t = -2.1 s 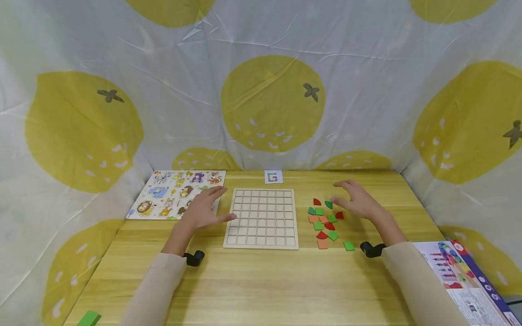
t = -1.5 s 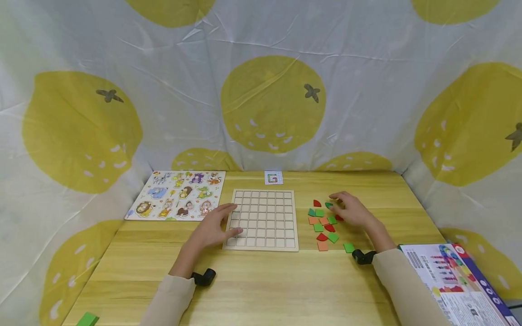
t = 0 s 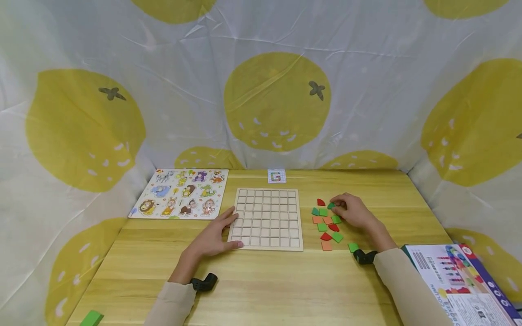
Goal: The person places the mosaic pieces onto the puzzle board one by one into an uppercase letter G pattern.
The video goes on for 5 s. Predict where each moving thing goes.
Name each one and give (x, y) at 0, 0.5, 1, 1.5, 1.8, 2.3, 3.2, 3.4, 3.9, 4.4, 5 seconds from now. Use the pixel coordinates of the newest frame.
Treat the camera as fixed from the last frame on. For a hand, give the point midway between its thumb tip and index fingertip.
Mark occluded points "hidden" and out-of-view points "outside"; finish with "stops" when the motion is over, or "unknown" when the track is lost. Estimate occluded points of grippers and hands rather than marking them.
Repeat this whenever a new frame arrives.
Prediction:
dark green quarter-circle tile: (331, 206) (328, 203) (299, 198) (270, 200) (261, 200) (254, 198) stops
right hand: (327, 206) (325, 205) (295, 200) (266, 203) (256, 202) (249, 200) (261, 195) (273, 192) (304, 199) (318, 207) (323, 213)

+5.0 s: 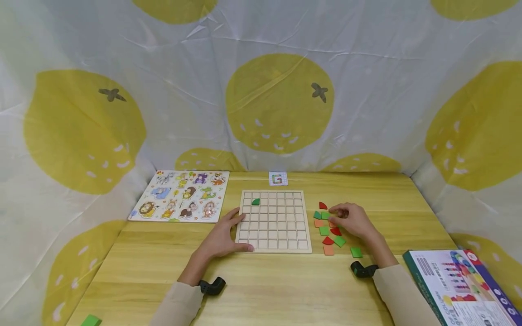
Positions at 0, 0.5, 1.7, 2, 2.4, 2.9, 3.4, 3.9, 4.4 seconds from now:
light green square tile: (325, 216) (325, 215) (297, 201) (283, 201) (272, 204) (266, 202) stops
right hand: (324, 216) (322, 217) (293, 203) (280, 203) (268, 206) (261, 203) (259, 203) (260, 201) (283, 204)

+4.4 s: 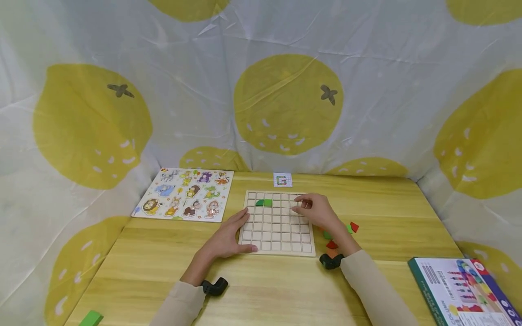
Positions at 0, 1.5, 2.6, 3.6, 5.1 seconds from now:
orange square tile: hidden (338, 225) (321, 213) (279, 202) (277, 203)
right hand: (287, 206) (333, 226) (317, 215) (274, 202) (291, 203)

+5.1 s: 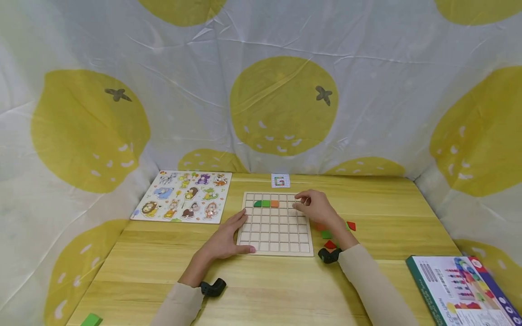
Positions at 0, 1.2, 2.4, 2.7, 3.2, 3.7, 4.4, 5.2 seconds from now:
dark green quarter-circle tile: hidden (319, 217) (309, 207) (296, 203) (284, 203) stops
right hand: (289, 203) (314, 218) (303, 209) (290, 206) (278, 205) (276, 205) (279, 205) (313, 208)

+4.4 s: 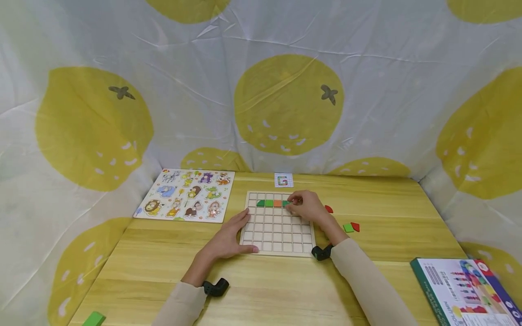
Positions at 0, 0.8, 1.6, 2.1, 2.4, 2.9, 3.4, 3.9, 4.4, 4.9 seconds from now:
light green square tile: (348, 227) hidden (348, 226) (348, 225) (347, 224) (340, 217) (320, 211) (292, 207) (273, 208) (265, 208)
right hand: (282, 205) (317, 209) (340, 225) (342, 226) (342, 226) (334, 219) (313, 214) (285, 211) (266, 211) (257, 212)

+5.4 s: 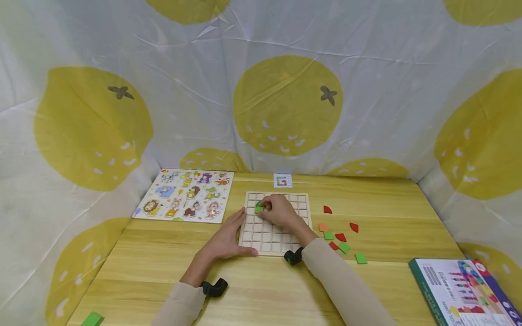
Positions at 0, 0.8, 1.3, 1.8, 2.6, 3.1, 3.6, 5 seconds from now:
orange square tile: (323, 227) (323, 227) (323, 227) (323, 227) (324, 227) (324, 221) (325, 221) (298, 216)
right hand: (252, 212) (255, 212) (278, 207) (305, 213) (319, 224) (319, 222) (321, 224) (292, 220)

